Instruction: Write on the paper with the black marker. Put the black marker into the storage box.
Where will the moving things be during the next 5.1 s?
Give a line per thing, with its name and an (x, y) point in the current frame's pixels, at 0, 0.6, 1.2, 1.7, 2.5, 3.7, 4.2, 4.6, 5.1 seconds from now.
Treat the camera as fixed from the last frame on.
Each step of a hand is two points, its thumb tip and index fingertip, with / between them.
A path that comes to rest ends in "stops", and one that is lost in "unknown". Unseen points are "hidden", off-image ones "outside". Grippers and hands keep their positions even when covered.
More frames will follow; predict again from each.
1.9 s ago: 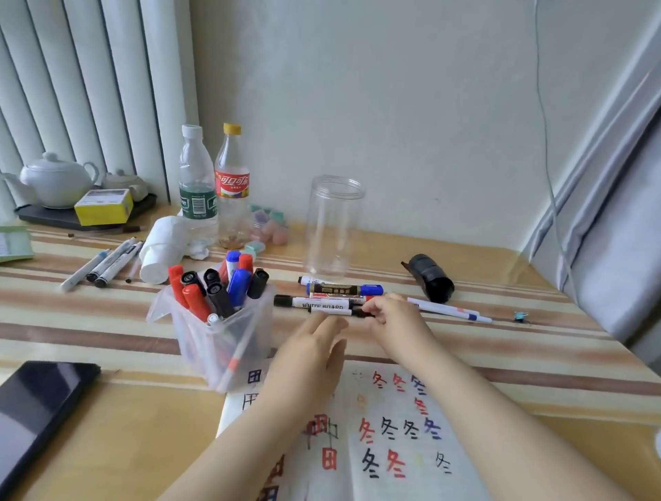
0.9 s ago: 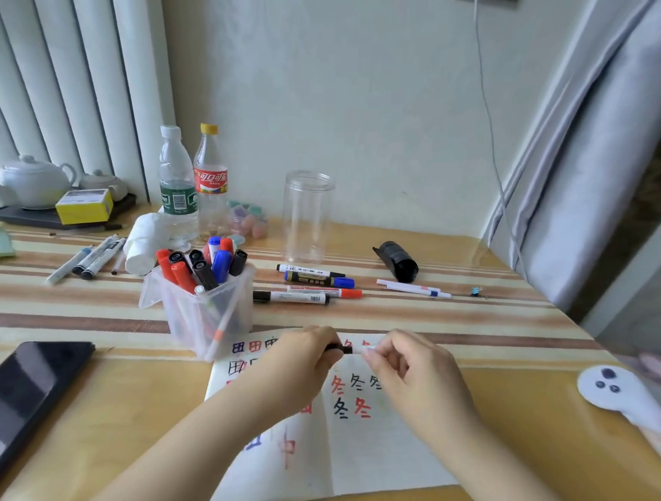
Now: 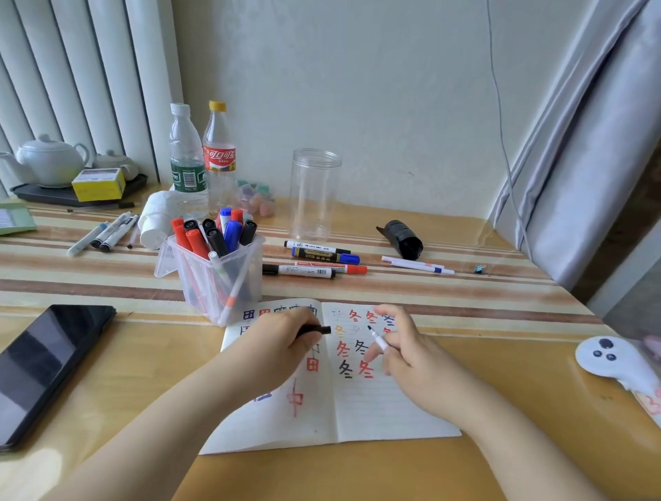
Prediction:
thin white marker with black cap: (383, 345) (402, 364) (387, 390) (390, 392) (396, 395) (396, 362) (385, 362) (304, 262) (210, 240)
left hand: (319, 321)/(323, 320) (328, 343)/(334, 337) (325, 350)/(334, 341) (324, 349)/(335, 339) (326, 347)/(334, 341) (356, 367)/(366, 350) (358, 367)/(366, 360) (286, 276)/(282, 270) (187, 215)/(188, 203)
right hand: (380, 341)/(368, 310) (368, 342)/(371, 363) (354, 370)/(378, 385) (359, 375)/(378, 390) (359, 378)/(383, 389) (375, 352)/(385, 366) (365, 353)/(381, 367) (375, 303)/(365, 301) (318, 284)/(307, 294)

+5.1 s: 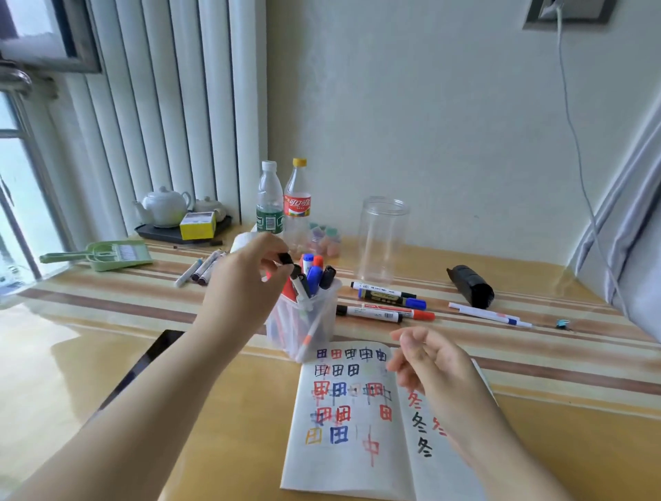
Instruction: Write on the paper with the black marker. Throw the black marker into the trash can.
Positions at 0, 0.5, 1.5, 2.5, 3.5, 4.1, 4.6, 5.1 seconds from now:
thin white marker with black cap: (297, 284) (300, 300) (305, 330) stops
thick black-capped whiteboard marker: (369, 313) (369, 313) (379, 319) (492, 401) (511, 445) (505, 446) (516, 446) (501, 445)
left hand: (286, 265)/(287, 255) (336, 290)/(336, 287) (365, 339)/(370, 324) (407, 382)/(399, 385) (426, 399)/(423, 395) (424, 401)/(422, 397) (428, 410)/(428, 406) (451, 447)/(456, 432)
right hand: (403, 337)/(387, 343) (395, 332)/(389, 335) (382, 317)/(392, 316) (480, 400)/(475, 360) (460, 420)/(479, 443) (458, 424)/(489, 453) (463, 419)/(488, 444) (469, 437)/(474, 445)

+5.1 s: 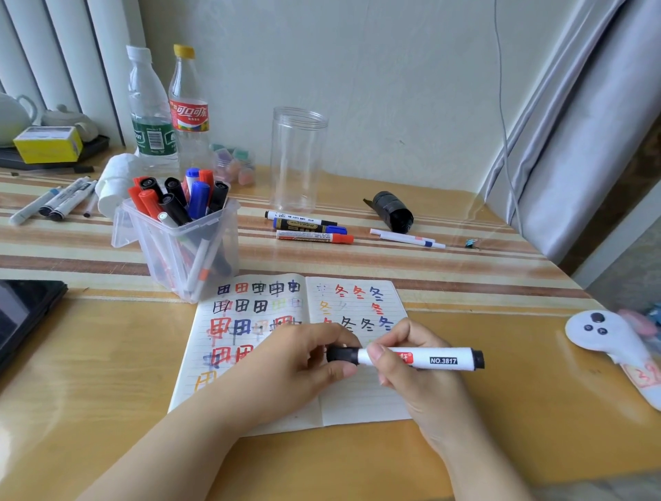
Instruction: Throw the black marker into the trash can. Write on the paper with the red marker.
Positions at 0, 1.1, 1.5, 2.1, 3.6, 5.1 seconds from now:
thick black-capped whiteboard marker: (407, 357) (391, 320) (50, 321) hidden hidden hidden
red and white marker: (314, 237) (314, 237) (314, 237) hidden (311, 236) (335, 297)
left hand: (359, 367)/(366, 352) (356, 334)/(357, 334) outside unknown
right hand: (375, 354)/(381, 362) (358, 326)/(348, 329) (144, 248)/(141, 263) unknown

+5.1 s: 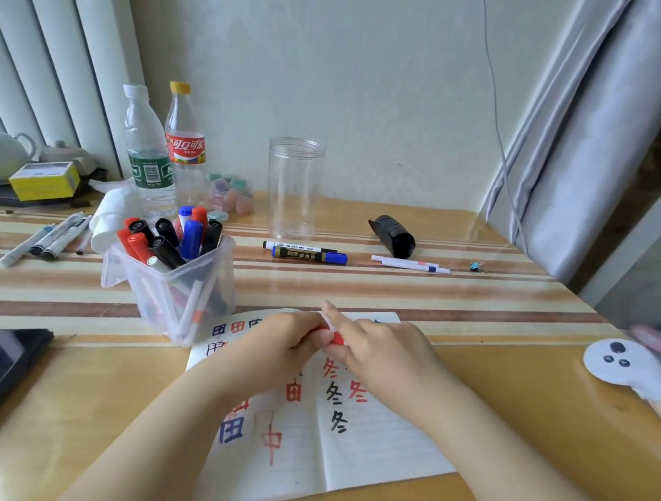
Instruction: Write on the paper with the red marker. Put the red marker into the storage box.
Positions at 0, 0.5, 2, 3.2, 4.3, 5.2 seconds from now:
red and white marker: (337, 338) (424, 343) (430, 404) (460, 390) (395, 333) (192, 222)
left hand: (335, 330)/(333, 337) (330, 324)/(337, 313) (344, 346)/(350, 328) (340, 344)/(344, 329) (360, 348)/(365, 346) (200, 194)/(186, 188)
right hand: (323, 340)/(325, 293) (394, 351)/(374, 338) (372, 391)/(405, 418) (406, 371)/(424, 400) (371, 317)/(374, 346) (321, 277)/(291, 324)

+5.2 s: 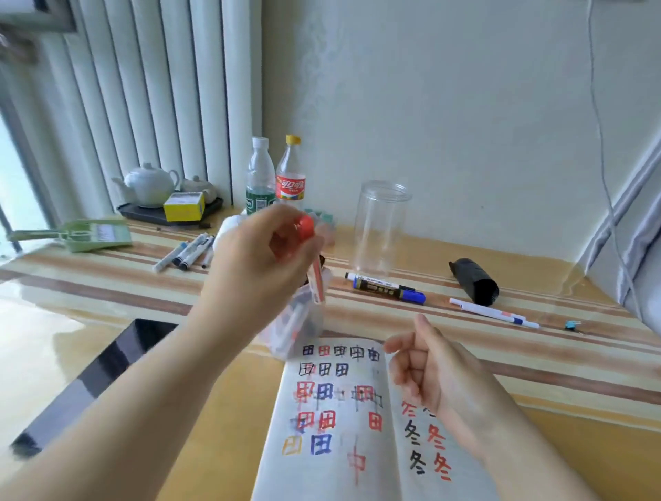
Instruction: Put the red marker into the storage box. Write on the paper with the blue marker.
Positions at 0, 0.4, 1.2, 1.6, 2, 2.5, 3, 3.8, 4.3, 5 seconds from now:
red and white marker: (312, 258) (268, 246) (281, 282) (287, 298) stops
blue marker with black and gold barrel: (388, 290) (388, 290) (388, 290) (385, 287) (381, 289) (446, 323) (438, 404) (536, 457) (555, 473) (535, 469)
left hand: (325, 238)/(315, 233) (260, 210)/(254, 205) (313, 260)/(304, 258) (388, 320)/(392, 305) (383, 325)/(385, 309) (417, 332)/(412, 323) (438, 400)/(431, 408) (422, 376)/(421, 375) (416, 386)/(419, 378) (416, 390)/(415, 385)
right hand: (414, 317)/(379, 356) (381, 305)/(347, 344) (400, 309)/(380, 337) (406, 295)/(401, 280) (391, 293)/(395, 289) (423, 327)/(413, 330) (438, 421)/(440, 404) (512, 414)/(483, 403) (507, 441)/(492, 449) (471, 446)/(503, 478)

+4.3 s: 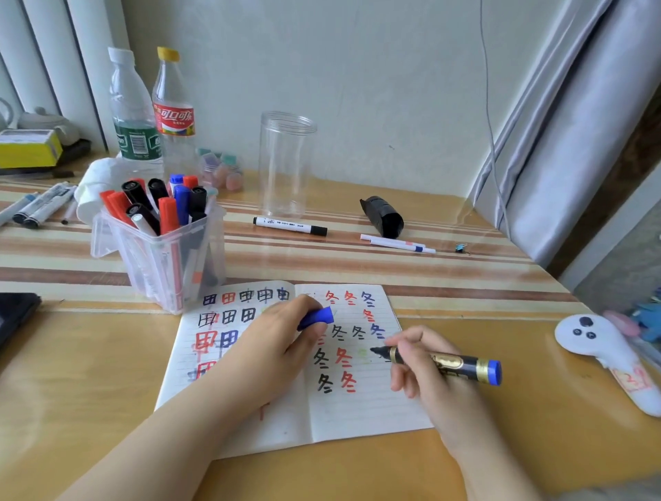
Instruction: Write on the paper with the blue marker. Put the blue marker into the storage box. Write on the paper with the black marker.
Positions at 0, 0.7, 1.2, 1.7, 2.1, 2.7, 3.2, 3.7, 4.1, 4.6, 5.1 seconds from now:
blue marker with black and gold barrel: (438, 363) (424, 364) (428, 367) (434, 365) (437, 368) (440, 291) (357, 294) (188, 187) (96, 125) (86, 146) (135, 172)
left hand: (323, 314)/(326, 306) (324, 318)/(324, 314) (323, 320)/(324, 313) (323, 320)/(323, 317) (323, 321)/(324, 319) (340, 307)/(351, 302) (311, 317)/(316, 332) (160, 207)/(148, 206) (59, 77)/(31, 53) (68, 103)/(35, 97) (130, 136)/(106, 127)
right hand: (401, 345)/(391, 356) (375, 358)/(400, 378) (380, 361)/(404, 380) (381, 359)/(406, 377) (388, 367)/(413, 381) (384, 283)/(396, 305) (317, 295)/(343, 314) (200, 212)/(195, 245) (221, 171)/(204, 211) (251, 180)/(230, 220) (267, 199)/(248, 224)

